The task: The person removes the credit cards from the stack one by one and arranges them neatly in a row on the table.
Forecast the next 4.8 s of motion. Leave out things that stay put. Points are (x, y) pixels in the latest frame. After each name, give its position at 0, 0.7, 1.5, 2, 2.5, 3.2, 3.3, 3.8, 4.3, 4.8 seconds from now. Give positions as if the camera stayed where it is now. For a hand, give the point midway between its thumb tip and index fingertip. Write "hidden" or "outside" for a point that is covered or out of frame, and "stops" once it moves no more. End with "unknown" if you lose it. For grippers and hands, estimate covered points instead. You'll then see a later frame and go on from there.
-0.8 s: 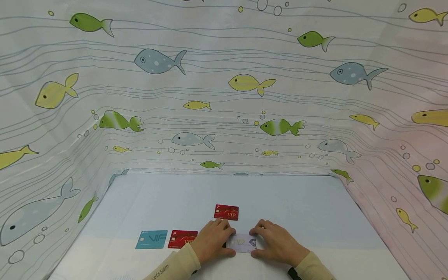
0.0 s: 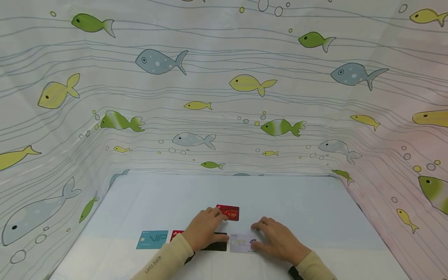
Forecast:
red VIP card: (227, 212) (227, 212) (227, 212) (227, 213) (227, 212) (228, 212) (229, 212) (236, 214) (251, 220) (263, 232)
left hand: (224, 231) (217, 214) (216, 213) (217, 212) (216, 213) (218, 212) (218, 212) (225, 216) (240, 222) (252, 234)
right hand: (248, 238) (240, 223) (230, 215) (229, 215) (229, 215) (230, 215) (231, 215) (238, 217) (254, 224) (267, 236)

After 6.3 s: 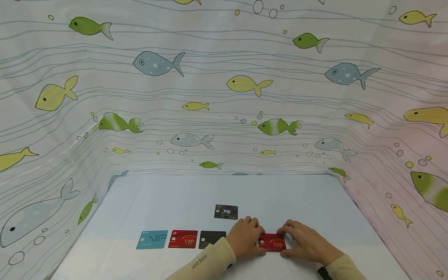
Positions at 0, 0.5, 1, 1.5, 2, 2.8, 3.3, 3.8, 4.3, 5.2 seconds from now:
black card with white Vip lettering: (226, 212) (226, 212) (226, 212) (226, 212) (226, 212) (227, 210) (227, 210) (227, 209) (228, 209) (238, 214)
left hand: (261, 245) (261, 245) (255, 235) (232, 219) (217, 212) (216, 213) (216, 213) (216, 213) (216, 213) (226, 215)
right hand: (275, 246) (274, 247) (270, 235) (256, 221) (237, 215) (228, 213) (228, 215) (228, 215) (228, 214) (238, 217)

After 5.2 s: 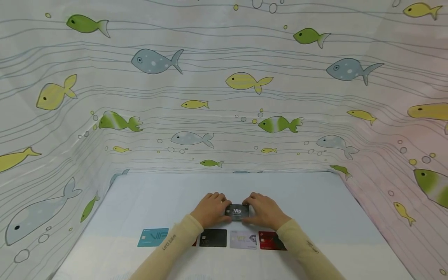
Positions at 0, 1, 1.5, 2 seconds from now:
black card with white Vip lettering: (237, 212) (276, 226) (295, 235) (301, 241)
left hand: (227, 213) (265, 228) (283, 238) (289, 242)
right hand: (239, 215) (279, 229) (297, 238) (303, 242)

